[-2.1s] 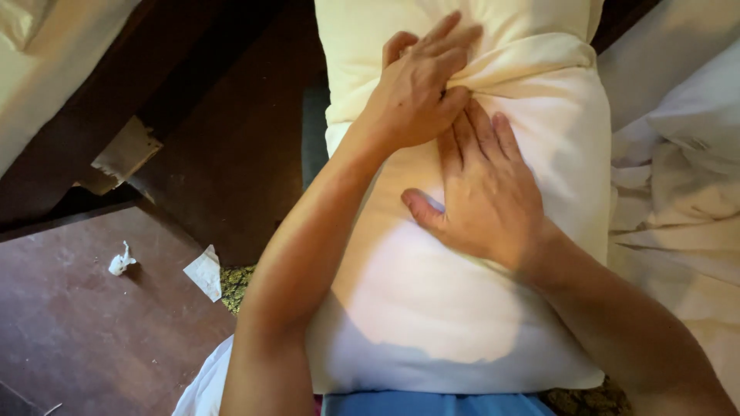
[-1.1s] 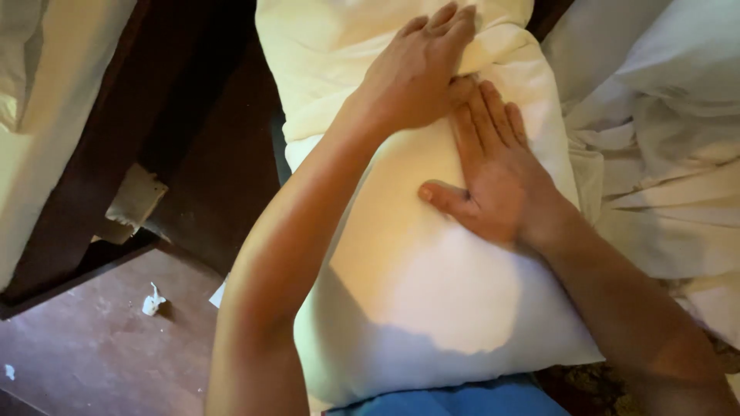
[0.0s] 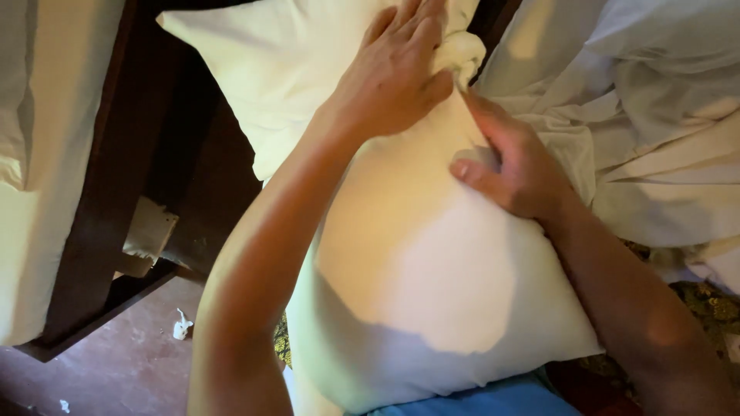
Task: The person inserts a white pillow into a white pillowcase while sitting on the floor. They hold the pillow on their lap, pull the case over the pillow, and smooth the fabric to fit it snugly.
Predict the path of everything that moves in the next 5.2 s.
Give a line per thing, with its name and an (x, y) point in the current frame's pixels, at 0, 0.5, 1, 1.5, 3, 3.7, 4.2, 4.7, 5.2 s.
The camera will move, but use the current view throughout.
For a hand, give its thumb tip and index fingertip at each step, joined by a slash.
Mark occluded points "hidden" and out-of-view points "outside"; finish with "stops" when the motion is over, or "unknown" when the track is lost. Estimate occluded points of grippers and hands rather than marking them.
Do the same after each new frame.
white pillow: (416, 202) (417, 222) (423, 207) (399, 239) (469, 240) (397, 190) (389, 188) (371, 188) (389, 220)
white pillowcase: (324, 64) (346, 66) (342, 64) (337, 72) (271, 68) (310, 27) (291, 43) (287, 54) (295, 62)
left hand: (444, 74)/(438, 26) (464, 129)/(475, 99) (468, 97)/(473, 50) (438, 130)/(418, 131) (231, 200)/(204, 169) (294, 139)/(278, 104) (281, 167)/(293, 102) (278, 141)/(265, 95) (336, 142)/(367, 98)
right hand: (460, 173)/(453, 88) (444, 163)/(443, 158) (486, 211)/(472, 160) (394, 193)/(386, 176) (456, 374)/(473, 405) (295, 274)/(301, 190) (284, 210)/(300, 150) (309, 230)/(311, 141) (332, 210)/(350, 139)

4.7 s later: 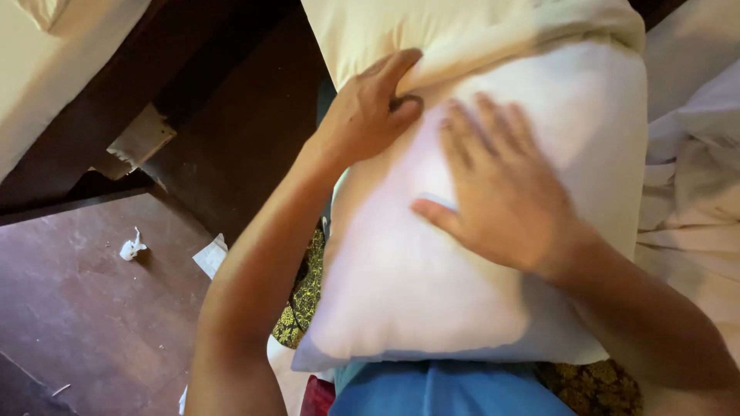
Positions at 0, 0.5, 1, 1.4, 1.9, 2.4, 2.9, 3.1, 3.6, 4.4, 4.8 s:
white pillow: (486, 185) (478, 220) (501, 214) (495, 212) (486, 236) (506, 222) (478, 244) (483, 243) (494, 232) (489, 246) (480, 282)
white pillowcase: (462, 25) (464, 36) (470, 42) (448, 43) (488, 67) (493, 43) (498, 71) (504, 63) (480, 44) (548, 58) (669, 65)
left hand: (407, 106)/(417, 56) (462, 128)/(514, 98) (477, 125)/(493, 86) (559, 81)/(586, 34) (530, 157)/(562, 137) (552, 107)/(577, 61) (538, 154)/(587, 120) (535, 154)/(576, 121) (581, 115)/(581, 92) (552, 163)/(565, 153) (618, 221)/(649, 193)
right hand: (414, 202)/(446, 118) (431, 191)/(463, 130) (519, 208)/(528, 138) (490, 204)/(528, 117) (495, 186)/(499, 157) (562, 224)/(584, 152) (511, 169)/(511, 124) (514, 176)/(519, 137) (552, 301)/(571, 164) (587, 252)/(539, 204) (500, 256)/(478, 250)

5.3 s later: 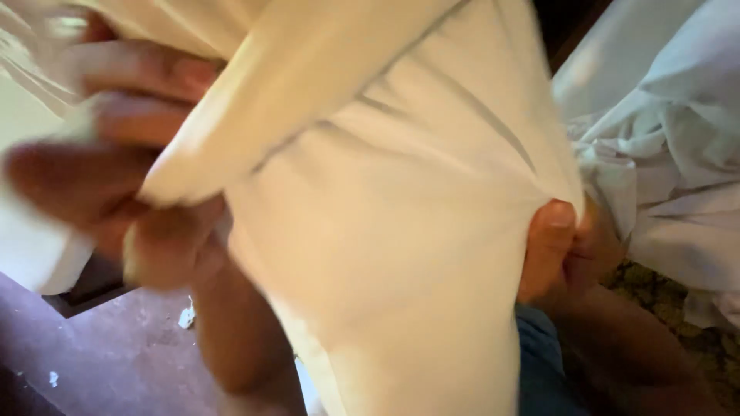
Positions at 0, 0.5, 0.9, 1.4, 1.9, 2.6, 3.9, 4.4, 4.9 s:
white pillow: (399, 220) (419, 204) (420, 183) (415, 211) (406, 208) (415, 239) (432, 230) (418, 229) (420, 234)
white pillowcase: (277, 52) (366, 23) (392, 21) (363, 55) (355, 48) (362, 83) (358, 75) (357, 81) (353, 82)
left hand: (193, 230)/(180, 207) (287, 164)/(263, 156) (324, 137)/(309, 91) (337, 171)/(365, 135) (334, 139)/(316, 96) (370, 189)/(394, 157) (420, 148)/(439, 96) (461, 145)/(481, 107) (412, 167)/(452, 140)
right hand: (547, 215)/(531, 229) (457, 252)/(473, 284) (389, 239)/(407, 253) (351, 215)/(362, 131) (380, 258)/(378, 163) (395, 237)/(389, 154) (500, 210)/(503, 145) (446, 234)/(460, 144) (465, 211)/(461, 161)

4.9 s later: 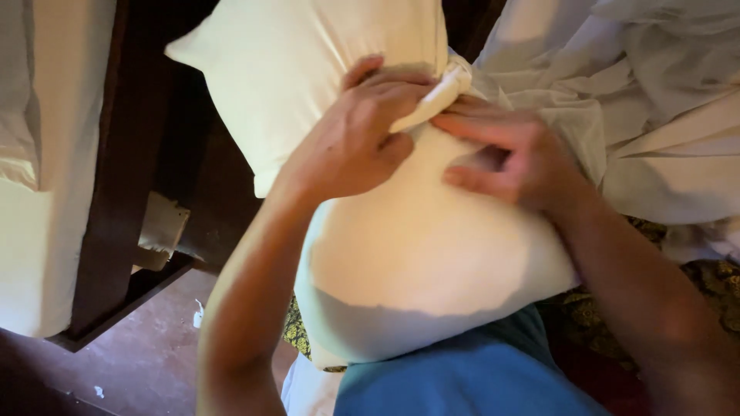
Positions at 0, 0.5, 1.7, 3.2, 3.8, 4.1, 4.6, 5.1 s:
white pillow: (410, 208) (378, 218) (376, 251) (341, 154) (349, 154) (343, 167) (383, 225) (368, 205)
white pillowcase: (318, 64) (303, 64) (263, 81) (249, 29) (231, 55) (244, 52) (262, 84) (232, 85)
left hand: (392, 142)/(427, 107) (394, 105)/(383, 82) (350, 179)/(316, 125) (254, 167)/(223, 126) (264, 163)/(238, 149) (270, 122)/(265, 102) (321, 199)/(328, 163) (321, 135)/(319, 111)
right hand: (450, 179)/(438, 130) (420, 272)/(398, 135) (400, 176)/(400, 145) (287, 234)/(252, 168) (275, 237)/(259, 173) (299, 251)/(295, 147) (345, 199)/(345, 170) (382, 239)/(363, 144)

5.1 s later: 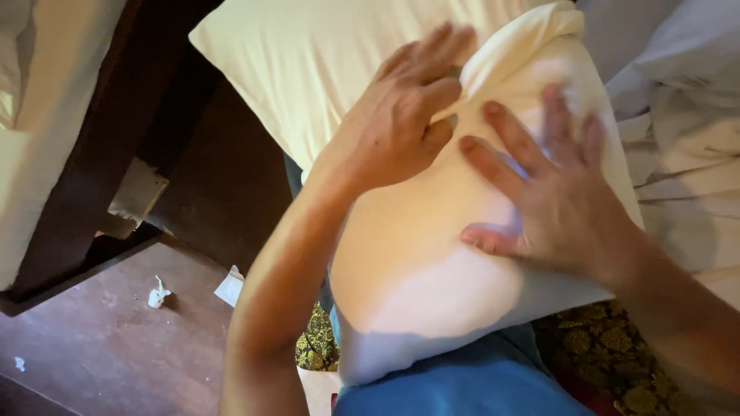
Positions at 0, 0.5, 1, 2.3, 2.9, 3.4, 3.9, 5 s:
white pillow: (462, 202) (463, 242) (461, 221) (443, 228) (432, 222) (441, 219) (439, 218) (462, 228)
white pillowcase: (370, 58) (400, 71) (393, 63) (415, 66) (395, 70) (392, 69) (400, 63) (413, 60)
left hand: (438, 126)/(446, 103) (467, 186)/(466, 177) (483, 108)/(495, 74) (488, 144)/(503, 126) (429, 96)/(470, 50) (423, 73)/outside (435, 98)/(421, 106) (524, 139)/(521, 107)
right hand: (462, 237)/(465, 143) (462, 207)/(457, 159) (517, 248)/(514, 153) (459, 241)/(463, 154) (459, 210)/(476, 121) (547, 171)/(572, 133) (543, 195)/(555, 225) (538, 208)/(540, 206)

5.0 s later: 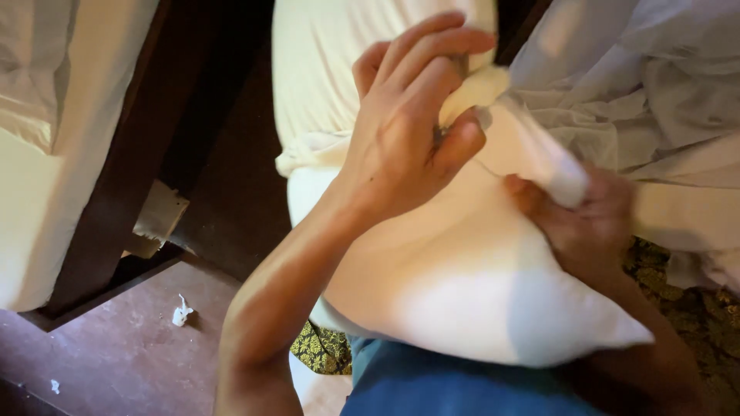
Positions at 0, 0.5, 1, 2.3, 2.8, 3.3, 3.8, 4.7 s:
white pillow: (439, 220) (574, 242) (544, 151) (465, 220) (445, 205) (438, 220) (431, 226) (423, 252)
white pillowcase: (358, 64) (500, 39) (411, 9) (419, 85) (412, 76) (403, 84) (394, 90) (377, 99)
left hand: (478, 124)/(469, 93) (447, 153)/(411, 108) (372, 125)/(387, 105) (378, 186)/(381, 180) (356, 151)/(351, 143) (391, 162)/(409, 162) (364, 200)/(389, 165) (436, 187)/(446, 175)

